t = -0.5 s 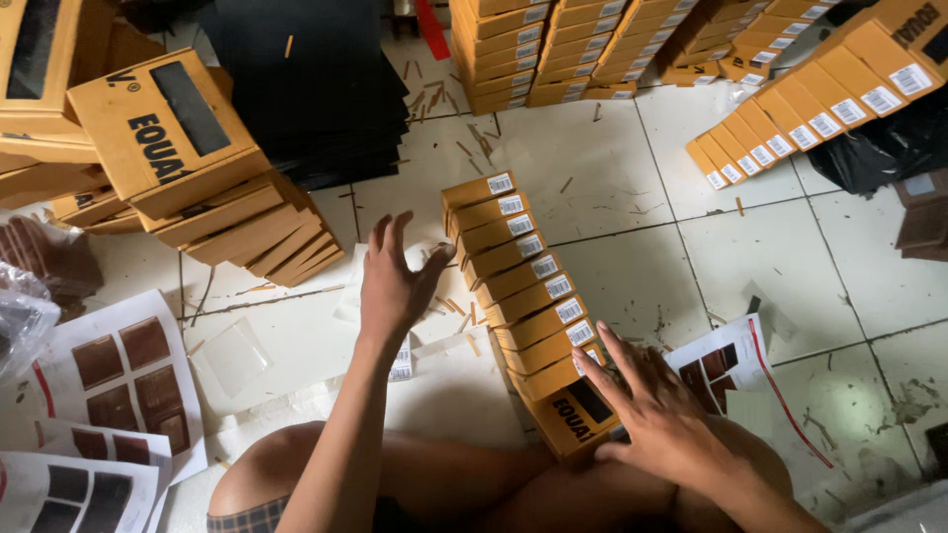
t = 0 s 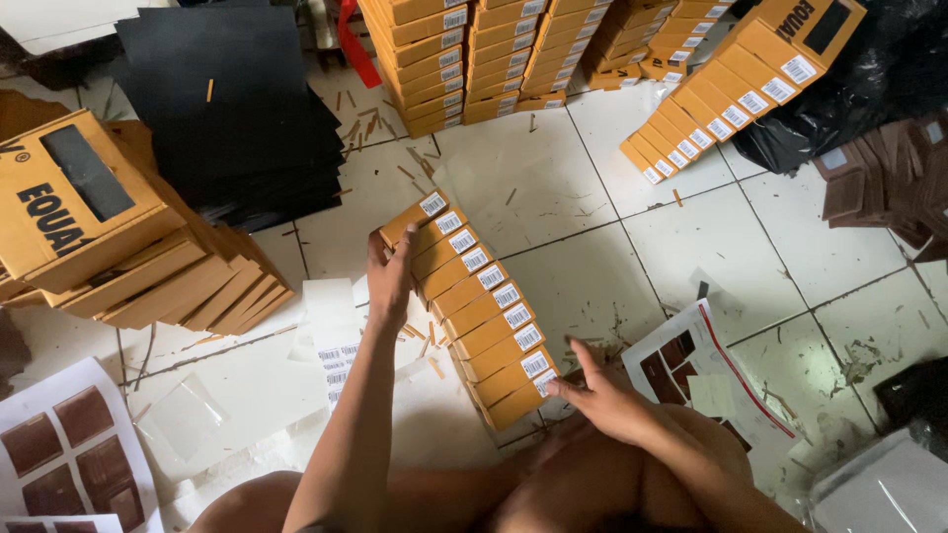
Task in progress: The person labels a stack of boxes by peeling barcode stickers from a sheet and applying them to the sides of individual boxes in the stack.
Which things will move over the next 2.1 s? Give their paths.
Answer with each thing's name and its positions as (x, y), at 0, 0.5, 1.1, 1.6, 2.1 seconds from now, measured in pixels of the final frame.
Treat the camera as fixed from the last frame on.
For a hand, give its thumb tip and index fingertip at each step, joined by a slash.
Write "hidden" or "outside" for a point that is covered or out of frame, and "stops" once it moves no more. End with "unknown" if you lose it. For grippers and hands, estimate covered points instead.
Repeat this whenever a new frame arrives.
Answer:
stack of orange boxes with barcode labels: (471, 308) (560, 271) (860, 185) (800, 138) (798, 145)
left hand: (412, 234)/(406, 240) (535, 189)/(508, 182) (940, 163)/outside (844, 92)/(883, 67) (816, 122)/(889, 59)
right hand: (550, 395)/(562, 342) (661, 334)/(630, 336) (792, 254)/(776, 231) (750, 207)/(739, 196) (754, 212)/(755, 190)

